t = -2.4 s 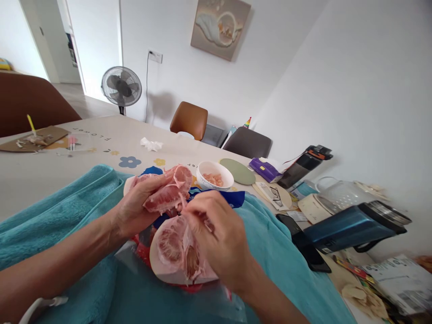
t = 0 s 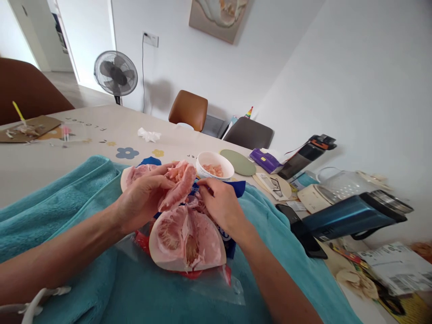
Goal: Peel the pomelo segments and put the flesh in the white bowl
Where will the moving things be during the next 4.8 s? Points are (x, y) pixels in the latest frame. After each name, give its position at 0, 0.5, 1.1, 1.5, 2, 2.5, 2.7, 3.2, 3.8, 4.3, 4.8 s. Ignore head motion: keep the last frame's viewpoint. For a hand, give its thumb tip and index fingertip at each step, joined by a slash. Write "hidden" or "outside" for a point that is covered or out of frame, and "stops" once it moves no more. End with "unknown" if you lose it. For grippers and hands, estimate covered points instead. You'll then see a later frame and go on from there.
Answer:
pink pomelo segment: (178, 184) (183, 184) (177, 183) (181, 185) (182, 187) (181, 192) (180, 193) (178, 192) (179, 197) (181, 202) (182, 205)
left hand: (178, 187)/(187, 168) (192, 192)/(192, 166) (192, 193)/(188, 168) (197, 194)/(190, 169) (190, 198)/(193, 173) (188, 182)/(190, 178) (191, 185)/(191, 185) (194, 186)/(193, 183) (198, 193)/(198, 191) (193, 199)/(197, 192) (190, 200)/(192, 192)
right hand: (204, 186)/(194, 187) (193, 187)/(194, 172) (199, 183)/(192, 183) (203, 179)/(197, 183) (207, 176)/(209, 185) (203, 174)/(205, 188) (200, 174)/(199, 188) (189, 188)/(188, 182) (191, 189)/(196, 193) (194, 193)/(198, 195) (198, 193)/(198, 195)

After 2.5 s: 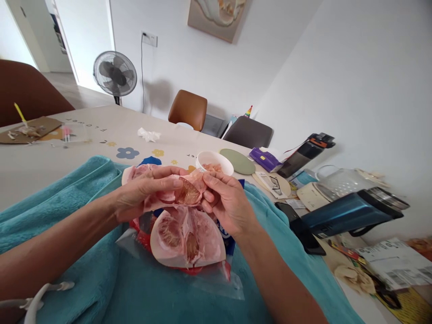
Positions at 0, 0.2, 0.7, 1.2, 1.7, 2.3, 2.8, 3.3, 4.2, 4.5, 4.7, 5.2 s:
pink pomelo segment: (181, 190) (180, 191) (178, 191) (179, 195) (181, 200) (182, 203) (183, 200) (182, 195) (179, 194) (180, 199) stops
left hand: (188, 181)/(189, 176) (190, 184)/(190, 184) (194, 184)/(192, 182) (197, 191)/(197, 189) (193, 197)/(197, 191) (190, 197)/(191, 191) (192, 193)/(192, 187) (190, 187)/(191, 183) (196, 191)/(195, 185) (195, 192)/(193, 187) (192, 194)/(192, 189) (194, 194)/(193, 191)
right hand: (202, 173)/(205, 186) (200, 172)/(198, 187) (189, 186)/(188, 180) (190, 188)/(195, 191) (194, 191)/(198, 193) (198, 191)/(198, 193) (216, 166)/(214, 169) (220, 156)/(221, 160) (189, 187)/(189, 188) (191, 187)/(196, 189) stops

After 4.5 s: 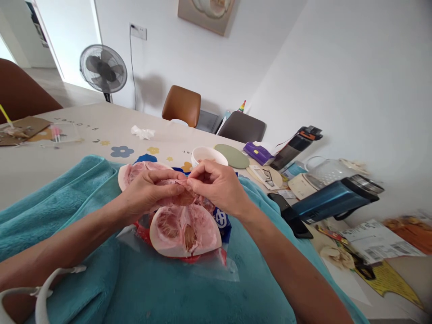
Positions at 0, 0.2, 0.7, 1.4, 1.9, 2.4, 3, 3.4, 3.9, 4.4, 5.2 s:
pink pomelo segment: (177, 193) (176, 196) (176, 196) (178, 197) (176, 192) (175, 188) (169, 182) (169, 185) (167, 188) stops
left hand: (191, 186)/(188, 181) (188, 188)/(188, 183) (190, 187)/(189, 185) (186, 190)/(187, 183) (184, 180)/(185, 180) (186, 181)/(187, 178) (188, 185)/(184, 181) (184, 176)/(184, 180) (180, 167)/(179, 172) (178, 164)/(180, 169) (176, 164)/(176, 168)
right hand: (187, 181)/(191, 183) (189, 181)/(196, 182) (189, 180)/(193, 184) (193, 180)/(196, 183) (215, 157)/(217, 156) unknown

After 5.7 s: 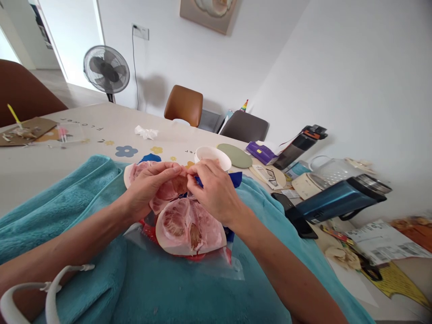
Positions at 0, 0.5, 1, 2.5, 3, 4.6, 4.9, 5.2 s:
pink pomelo segment: (170, 187) (175, 187) (175, 188) (184, 185) (185, 185) (172, 180) stops
torn piece of pomelo membrane: hidden hidden hidden (205, 178) (209, 172) (233, 165) (217, 173) (202, 186)
left hand: (183, 167)/(184, 171) (188, 176)/(188, 171) (192, 188)/(187, 173) (191, 192)/(194, 174) (192, 189)/(193, 172) (182, 176)/(184, 172) (179, 168)/(179, 169) (181, 171)/(184, 172)
right hand: (193, 173)/(189, 179) (221, 148)/(215, 147) (191, 177)/(184, 168) (205, 170)/(214, 176) (213, 162)/(218, 175) (226, 157)/(235, 166) (211, 172)/(210, 173) (205, 184)/(196, 182)

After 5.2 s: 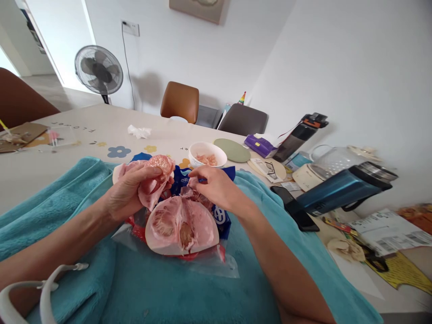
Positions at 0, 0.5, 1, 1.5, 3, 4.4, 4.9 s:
pink pomelo segment: (157, 178) (162, 182) (165, 180) (167, 182) (170, 188) (161, 175) (155, 174)
left hand: (167, 169)/(171, 169) (173, 174)/(175, 172) (176, 176)/(174, 169) (177, 178)/(176, 168) (171, 193)/(183, 162) (173, 179)/(162, 156) (167, 165)/(164, 160)
right hand: (196, 181)/(187, 179) (184, 172)/(181, 169) (188, 177)/(178, 180) (194, 176)/(185, 182) (184, 186)/(182, 195) (231, 143)/(229, 143) (228, 142)/(226, 143)

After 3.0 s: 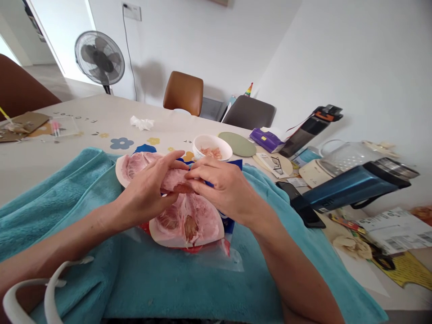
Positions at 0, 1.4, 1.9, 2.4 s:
pink pomelo segment: (174, 181) (165, 167) (159, 166) (160, 169)
left hand: (175, 186)/(188, 154) (177, 172)/(165, 147) (172, 156)/(168, 151) (169, 155)/(172, 161)
right hand: (190, 179)/(187, 188) (240, 134)/(238, 134) (237, 133)/(235, 134) (197, 163)/(193, 171)

